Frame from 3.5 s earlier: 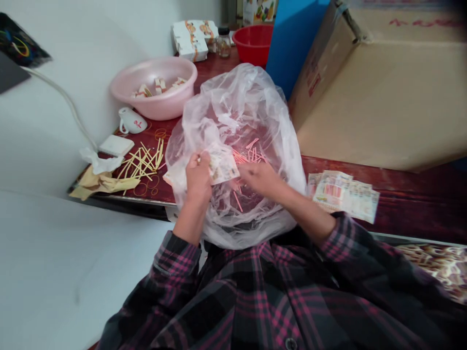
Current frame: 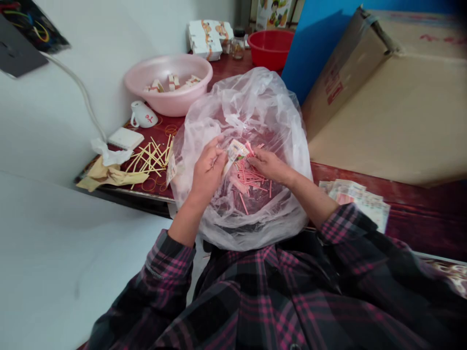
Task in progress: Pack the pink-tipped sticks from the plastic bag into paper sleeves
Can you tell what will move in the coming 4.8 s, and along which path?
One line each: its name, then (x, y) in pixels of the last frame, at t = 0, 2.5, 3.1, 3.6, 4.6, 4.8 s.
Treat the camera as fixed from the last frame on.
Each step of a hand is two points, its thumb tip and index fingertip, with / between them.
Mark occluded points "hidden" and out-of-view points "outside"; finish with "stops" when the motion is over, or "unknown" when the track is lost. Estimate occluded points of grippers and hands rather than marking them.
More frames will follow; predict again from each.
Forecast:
small printed sleeve: (236, 151) (254, 170) (252, 166) (256, 167) (245, 162) (267, 162)
bunch of pink sticks: (252, 151) (296, 133) (295, 143) (260, 164) (243, 169) (265, 170)
left hand: (228, 153)/(230, 161) (251, 164)/(244, 168) (249, 161)/(244, 167) (250, 162)/(247, 166) (237, 159)/(234, 161) (262, 165)/(251, 159)
right hand: (247, 158)/(250, 164) (279, 130)/(256, 124) (283, 139)/(266, 140) (260, 146)/(252, 136) (260, 149)/(256, 149) (263, 160)/(258, 165)

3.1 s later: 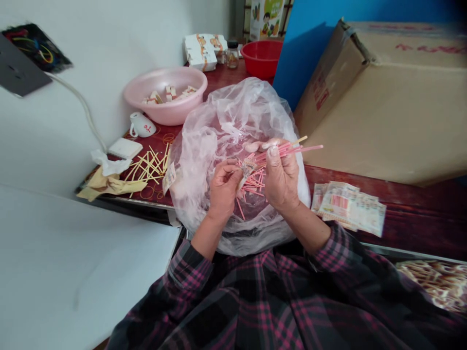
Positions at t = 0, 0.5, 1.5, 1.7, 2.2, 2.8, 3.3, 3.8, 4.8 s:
stack of empty printed sleeves: (170, 177) (170, 177) (170, 177) (170, 177) (170, 177) (170, 177) (182, 178) (202, 180) (197, 178)
small printed sleeve: (246, 172) (249, 173) (239, 168) (260, 168) (376, 197) (338, 204) stops
bunch of pink sticks: (281, 151) (252, 170) (237, 175) (257, 175) (372, 202) (338, 204) stops
left hand: (243, 168)/(238, 173) (244, 168)/(242, 172) (231, 166)/(229, 168) (256, 171)/(245, 165) (274, 180)/(264, 161) (221, 171)/(217, 166) (184, 185)/(188, 185) (193, 179)/(196, 175) (191, 171)/(198, 168)
right hand: (272, 147)/(256, 147) (251, 154)/(244, 143) (253, 156)/(250, 155) (256, 166)/(252, 170) (368, 189)/(363, 185) (325, 181)/(316, 177) (246, 195)/(237, 190) (229, 197)/(219, 191) (237, 171)/(230, 180)

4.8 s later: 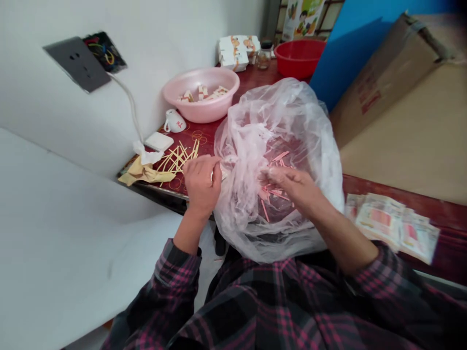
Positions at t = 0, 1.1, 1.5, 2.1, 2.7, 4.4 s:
stack of empty printed sleeves: (223, 173) (209, 174) stops
small printed sleeve: hidden (290, 191) (284, 201) (264, 199) (265, 202) (268, 162)
bunch of pink sticks: hidden hidden hidden hidden (269, 171) (294, 159)
left hand: (221, 165)/(228, 163) (293, 202)/(287, 184) (280, 197)/(272, 207) (256, 195)/(256, 197) (261, 200)/(259, 204) (269, 166)/(264, 172)
right hand: (269, 169)/(258, 178) (296, 198)/(298, 202) (286, 191)/(298, 206) (286, 169)/(280, 168) (278, 178)/(273, 175) (280, 155)/(282, 165)

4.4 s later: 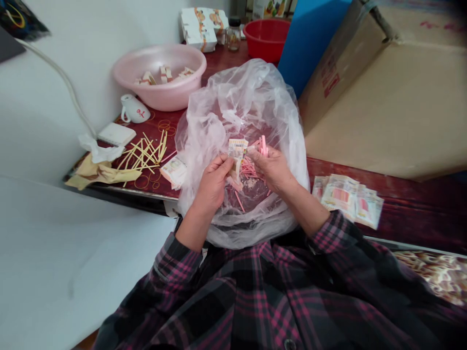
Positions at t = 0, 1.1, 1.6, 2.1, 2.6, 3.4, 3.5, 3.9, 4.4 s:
small printed sleeve: (237, 153) (248, 166) (252, 171) (255, 175) (249, 178) (253, 167) (257, 168) (254, 161) (364, 189)
bunch of pink sticks: (263, 148) (256, 171) (313, 128) (296, 139) (268, 155) (254, 173) (259, 175) (263, 170) (362, 192)
left hand: (238, 157)/(234, 164) (244, 166)/(244, 166) (248, 163)/(245, 165) (253, 163)/(249, 165) (252, 160)/(247, 168) (262, 174)/(254, 166) (263, 174)/(255, 173) (256, 162)/(252, 165) (239, 163)/(238, 157)
right hand: (247, 145)/(253, 155) (240, 174)/(257, 179) (308, 98)/(277, 114) (281, 124)/(251, 121) (248, 145)/(242, 146) (258, 156)/(257, 145) (256, 159)/(252, 159) (258, 164)/(256, 150) (369, 185)/(361, 183)

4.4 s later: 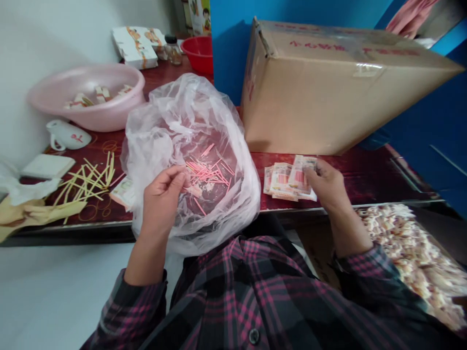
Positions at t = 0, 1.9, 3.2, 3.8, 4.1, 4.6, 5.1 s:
small printed sleeve: (302, 173) (290, 179) stops
small printed sleeve: hidden (209, 167) (191, 194) (200, 195) (198, 190) (217, 209) (217, 206)
left hand: (184, 174)/(185, 168) (202, 179)/(192, 155) (180, 199)/(183, 201) (189, 197)/(195, 199) (187, 191)/(190, 197) (210, 205)/(207, 215) (210, 204)/(208, 212)
right hand: (302, 169)/(298, 168) (212, 167)/(218, 176) (196, 173)/(200, 165) (203, 165)/(202, 164) (210, 164)/(209, 169) (221, 189)/(219, 177) (222, 179)/(218, 176)

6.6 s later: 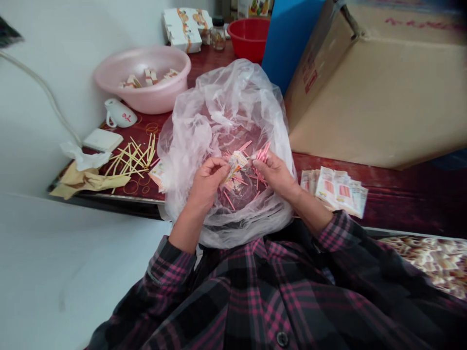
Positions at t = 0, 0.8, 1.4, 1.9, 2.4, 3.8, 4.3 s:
small printed sleeve: (236, 167) (239, 173) (240, 171) (240, 165) (241, 168) (236, 169) (251, 170)
bunch of pink sticks: (262, 155) (269, 141) (243, 165) (239, 172) (240, 174) (239, 175) (251, 174)
left hand: (229, 167)/(224, 169) (240, 172)/(232, 174) (239, 167)/(232, 170) (244, 171)/(235, 158) (248, 175)/(244, 166) (244, 170)/(241, 168) (253, 182)/(249, 181)
right hand: (250, 162)/(250, 163) (264, 135)/(259, 136) (244, 150)/(236, 137) (242, 161)/(240, 147) (247, 164)/(247, 162) (241, 173)/(242, 174) (256, 177)/(254, 163)

